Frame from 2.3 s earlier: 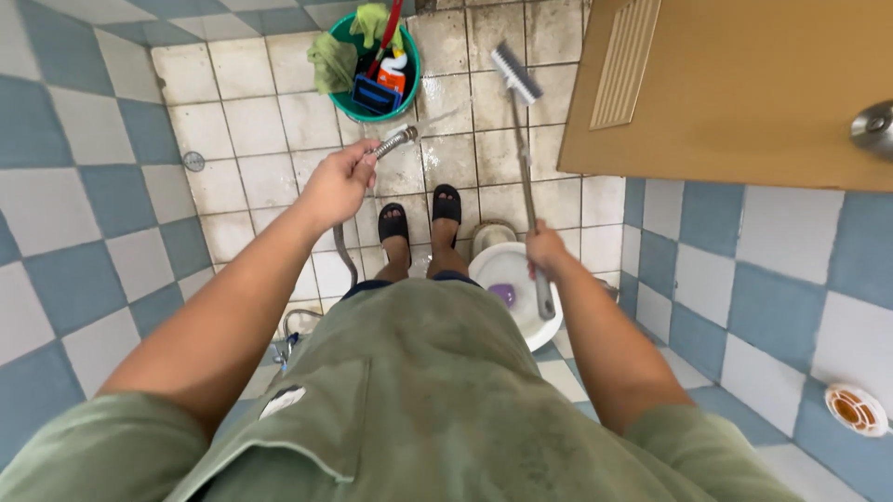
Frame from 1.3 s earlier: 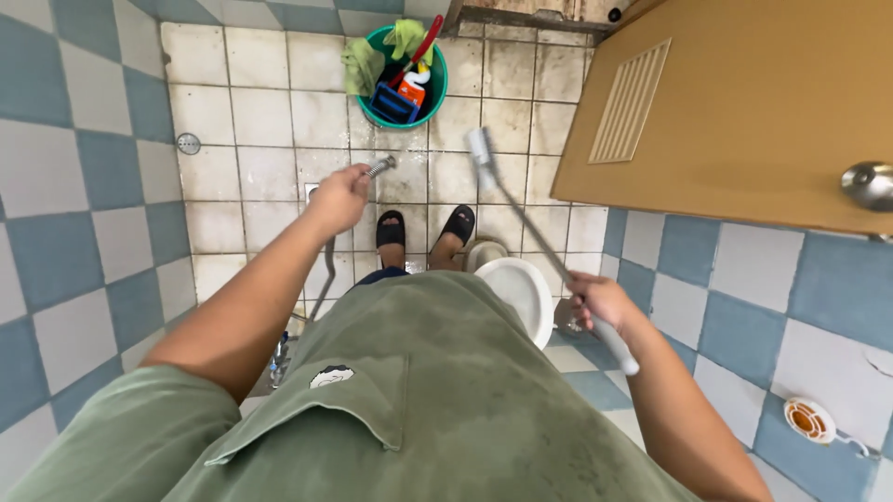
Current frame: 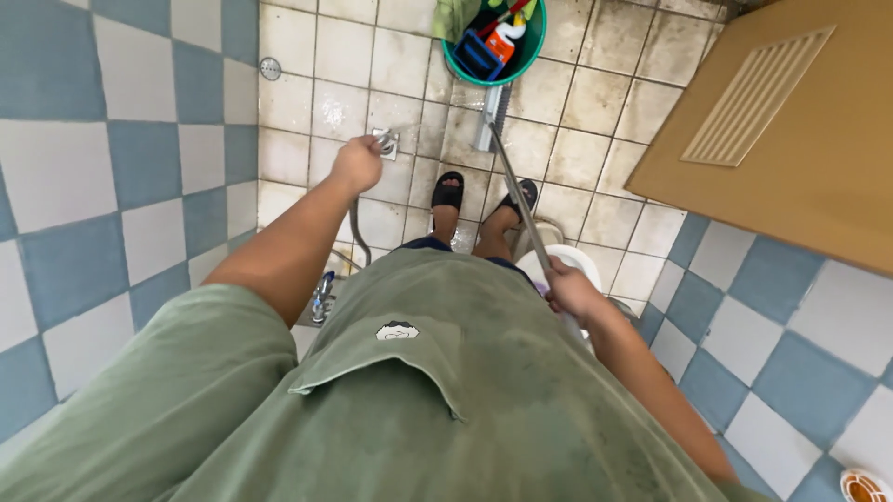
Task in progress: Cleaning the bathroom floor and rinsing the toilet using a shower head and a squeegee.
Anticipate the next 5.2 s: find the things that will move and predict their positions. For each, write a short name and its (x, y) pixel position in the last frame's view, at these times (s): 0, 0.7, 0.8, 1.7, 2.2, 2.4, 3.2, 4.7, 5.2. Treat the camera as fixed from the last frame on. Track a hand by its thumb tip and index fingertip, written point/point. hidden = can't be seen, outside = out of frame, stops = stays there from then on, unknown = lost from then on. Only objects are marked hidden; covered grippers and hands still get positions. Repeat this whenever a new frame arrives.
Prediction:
flexible metal shower hose: (381, 144) (541, 117) (554, 110) (378, 143) (536, 106) (593, 105) (416, 151) (494, 142) (372, 153)
long-handled gray squeegee brush: (520, 202) (697, 141) (694, 140) (485, 216) (659, 196) (706, 144) (517, 203) (619, 202) (476, 197)
left hand: (376, 145)/(375, 141) (526, 128)/(534, 117) (537, 122)/(545, 110) (378, 147)/(378, 142) (520, 118)/(526, 106) (572, 112)/(580, 103) (410, 156)/(411, 151) (485, 142)/(491, 140) (368, 160)/(366, 155)
right hand: (547, 272)/(539, 257) (677, 202)/(669, 213) (673, 200)/(664, 202) (526, 266)/(514, 258) (671, 263)/(661, 256) (686, 213)/(682, 210) (563, 282)/(563, 263) (621, 270)/(631, 253) (520, 253)/(508, 244)

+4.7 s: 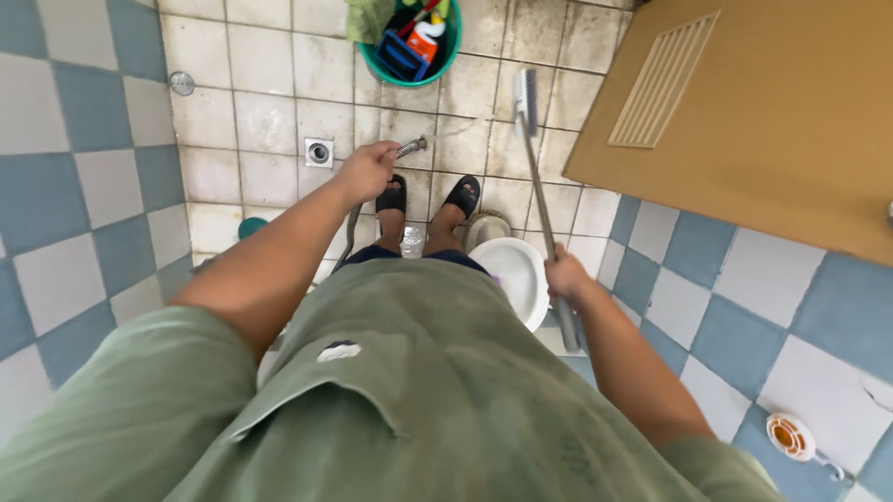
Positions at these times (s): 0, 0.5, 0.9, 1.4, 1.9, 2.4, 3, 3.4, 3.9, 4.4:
flexible metal shower hose: (405, 151) (283, 174) (369, 143) (472, 116) (358, 164) (268, 169) (392, 158) (370, 168) (325, 168) (413, 99)
long-handled gray squeegee brush: (539, 195) (396, 208) (514, 223) (604, 129) (466, 197) (411, 224) (574, 192) (520, 227) (416, 205) (552, 192)
left hand: (394, 152)/(402, 149) (278, 182)/(278, 175) (358, 153)/(361, 141) (458, 125)/(466, 114) (354, 169)/(355, 164) (265, 178)/(267, 172) (384, 164)/(390, 158) (362, 171)/(367, 167) (319, 172)/(323, 170) (401, 108)/(413, 102)
right hand: (548, 261)/(556, 243) (445, 259)/(435, 250) (545, 291)/(539, 279) (594, 195)/(590, 190) (518, 287)/(518, 263) (476, 282)/(468, 265) (578, 251)/(579, 241) (529, 272)/(523, 271) (456, 244)/(454, 247) (567, 243)/(561, 236)

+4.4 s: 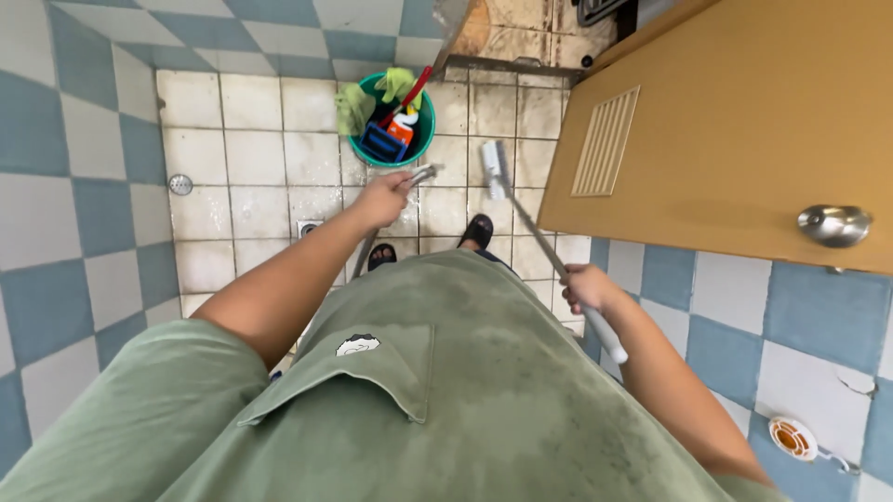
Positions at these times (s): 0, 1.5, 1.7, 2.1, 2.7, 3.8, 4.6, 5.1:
flexible metal shower hose: (417, 179) (339, 263) (284, 291) (245, 341) (268, 311) (240, 395) (249, 412) (261, 404)
long-handled gray squeegee brush: (540, 240) (487, 214) (474, 220) (381, 238) (331, 182) (289, 225) (335, 244) (296, 237)
left hand: (409, 187)/(416, 181) (337, 271)/(335, 266) (285, 301)/(281, 296) (251, 350)/(253, 341) (281, 322)/(279, 316) (257, 408)/(254, 398) (263, 423)/(260, 414) (275, 414)/(269, 405)
right hand: (561, 281)/(554, 276) (519, 237)/(520, 243) (505, 229)/(516, 232) (437, 231)/(420, 212) (397, 144)/(397, 142) (376, 196)/(366, 193) (440, 210)/(426, 202) (385, 195)/(376, 183)

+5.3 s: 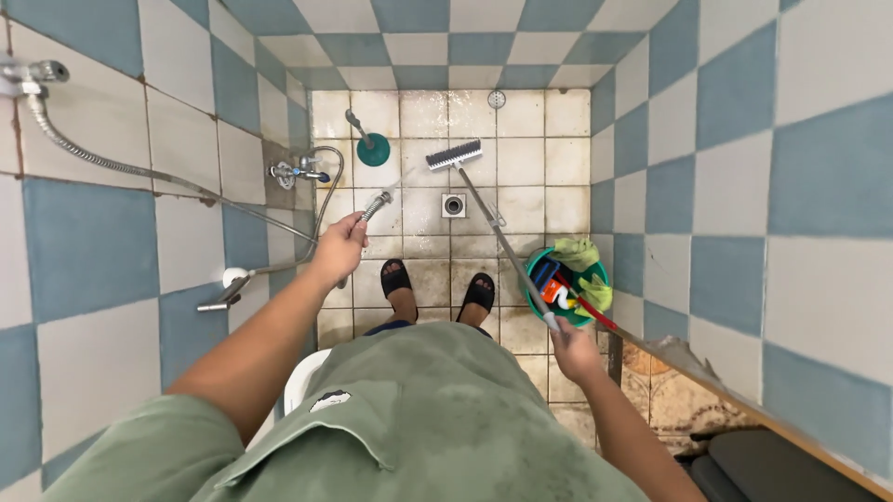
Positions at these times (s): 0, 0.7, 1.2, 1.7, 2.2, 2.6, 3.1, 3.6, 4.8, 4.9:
flexible metal shower hose: (373, 208) (364, 221) (365, 199) (392, 168) (417, 161) (394, 168) (313, 175) (252, 265) (368, 214) (369, 214)
long-handled gray squeegee brush: (500, 234) (454, 167) (498, 288) (582, 146) (570, 196) (473, 290) (446, 260) (379, 222) (596, 194) (602, 175)
left hand: (363, 225)/(366, 215) (354, 242)/(356, 234) (360, 210)/(366, 208) (381, 185)/(384, 177) (407, 173)/(410, 168) (382, 175)/(388, 171) (307, 184)/(313, 188) (252, 277)/(253, 268) (362, 233)/(361, 221) (364, 233)/(363, 221)
right hand: (551, 331)/(556, 318) (498, 228)/(495, 213) (528, 372)/(537, 366) (598, 221)/(607, 210) (573, 264)/(573, 266) (465, 346)/(476, 335) (482, 343)/(505, 330) (446, 232)/(442, 223) (650, 249)/(651, 241) (642, 232)/(645, 218)

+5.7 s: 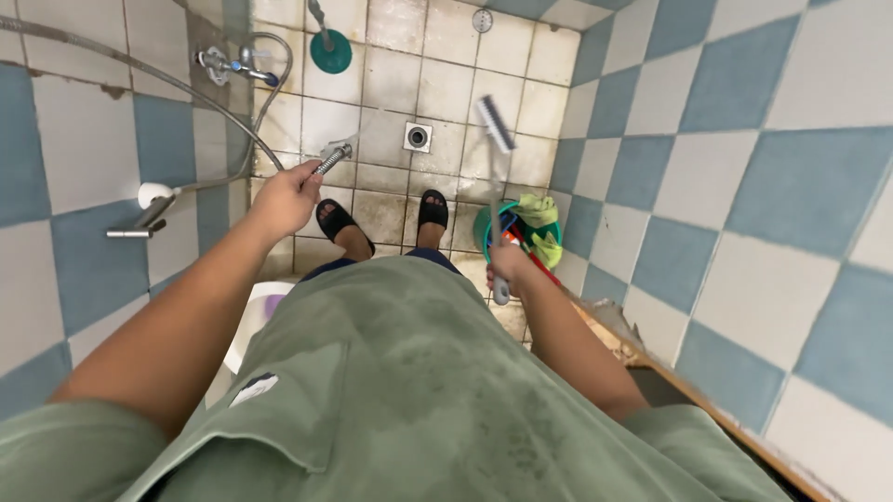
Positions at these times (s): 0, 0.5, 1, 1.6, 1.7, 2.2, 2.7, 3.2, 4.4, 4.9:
flexible metal shower hose: (329, 160) (235, 205) (231, 284) (330, 272) (329, 287) (252, 413) (240, 407) (226, 391) (291, 266) (335, 206)
long-handled gray squeegee brush: (495, 195) (406, 207) (352, 191) (521, 164) (524, 172) (376, 247) (376, 224) (340, 262) (395, 193) (544, 168)
left hand: (319, 178)/(320, 164) (230, 218)/(231, 206) (236, 305)/(226, 290) (331, 294)/(323, 277) (331, 307)/(325, 291) (267, 438)/(251, 420) (251, 429)/(236, 415) (238, 413)/(223, 398) (295, 287)/(288, 271) (331, 226)/(327, 208)
right hand: (492, 248)/(491, 241) (464, 274)/(464, 251) (412, 205)/(406, 188) (631, 166)/(629, 153) (630, 177)/(628, 165) (471, 207)/(456, 198) (467, 184)/(454, 178) (438, 230)/(421, 225) (476, 204)/(466, 199) (655, 187)/(688, 199)

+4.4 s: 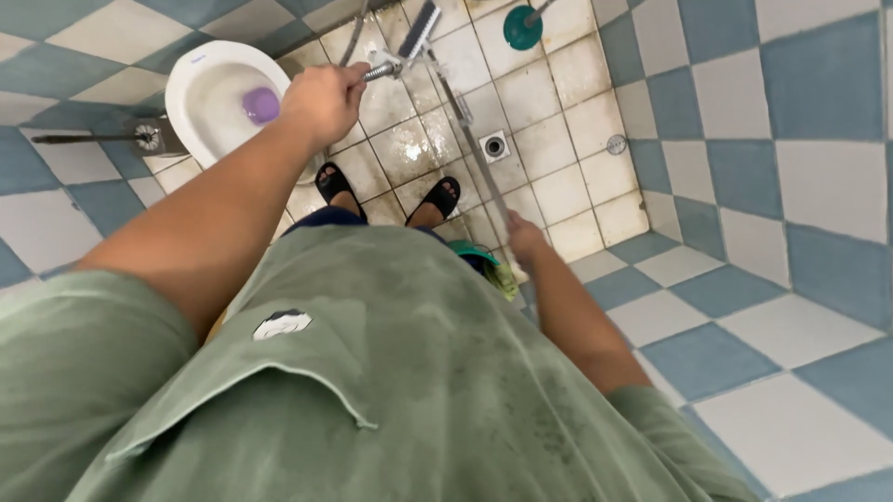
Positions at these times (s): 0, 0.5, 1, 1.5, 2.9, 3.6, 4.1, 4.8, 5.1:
flexible metal shower hose: (377, 72) (457, 85) (502, 35) outside (517, 31) outside outside (491, 55) (510, 44)
long-handled gray squeegee brush: (474, 146) (568, 263) (590, 134) (493, 205) (484, 228) (481, 142) (468, 63) (530, 244) (582, 183)
left hand: (359, 87)/(368, 72) (437, 91)/(449, 79) (483, 37)/(499, 30) outside (504, 24)/(515, 26) outside outside (473, 58)/(482, 48) (491, 47)/(501, 33)
right hand: (509, 223)/(505, 213) (613, 360)/(621, 392) (557, 198)/(541, 214) (422, 276)/(407, 293) (439, 237)/(431, 234) (450, 236)/(446, 244) (490, 149)/(494, 141) (526, 336)/(527, 328) (550, 250)/(562, 238)

